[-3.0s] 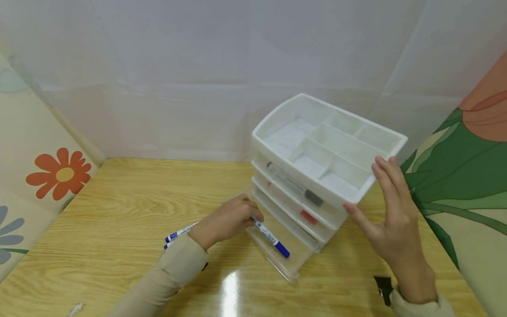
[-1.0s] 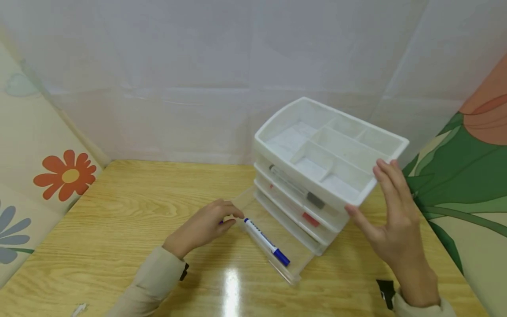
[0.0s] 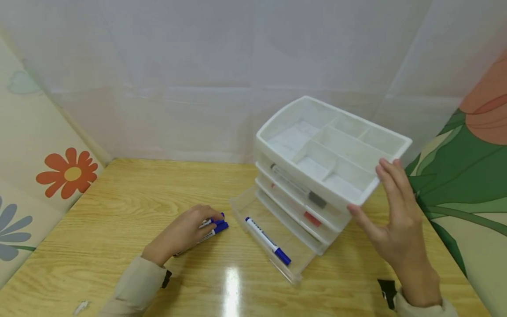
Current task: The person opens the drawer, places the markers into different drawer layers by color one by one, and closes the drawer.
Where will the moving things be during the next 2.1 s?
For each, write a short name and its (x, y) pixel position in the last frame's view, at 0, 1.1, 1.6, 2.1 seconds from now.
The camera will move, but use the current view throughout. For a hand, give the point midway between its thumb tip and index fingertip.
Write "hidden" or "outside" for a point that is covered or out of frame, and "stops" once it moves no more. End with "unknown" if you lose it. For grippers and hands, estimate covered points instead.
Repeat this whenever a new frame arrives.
left hand: (222, 227) (198, 229) (191, 235) (186, 239)

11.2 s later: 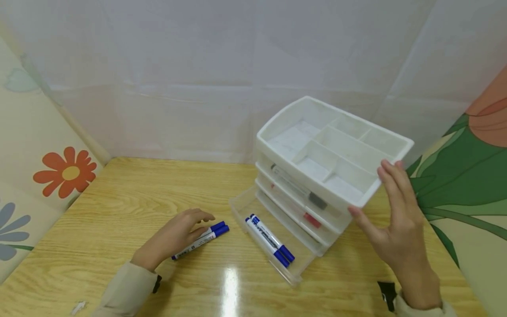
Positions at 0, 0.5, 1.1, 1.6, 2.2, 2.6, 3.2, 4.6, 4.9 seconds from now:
white marker with blue cap: (201, 234) (201, 234) (201, 234) (199, 235) (200, 234) (203, 228) (209, 222) (255, 217) (264, 221)
left hand: (213, 228) (205, 232) (197, 240) (197, 242) (198, 240) (200, 235) (204, 230) (248, 220) (255, 221)

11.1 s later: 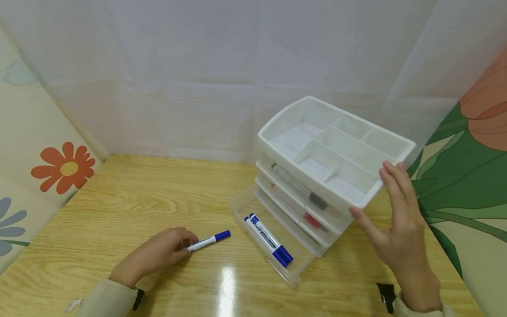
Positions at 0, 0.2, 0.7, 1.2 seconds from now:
white marker with blue cap: (201, 244) (202, 244) (208, 236) (220, 230)
left hand: (198, 253) (198, 252) (201, 244) (211, 236)

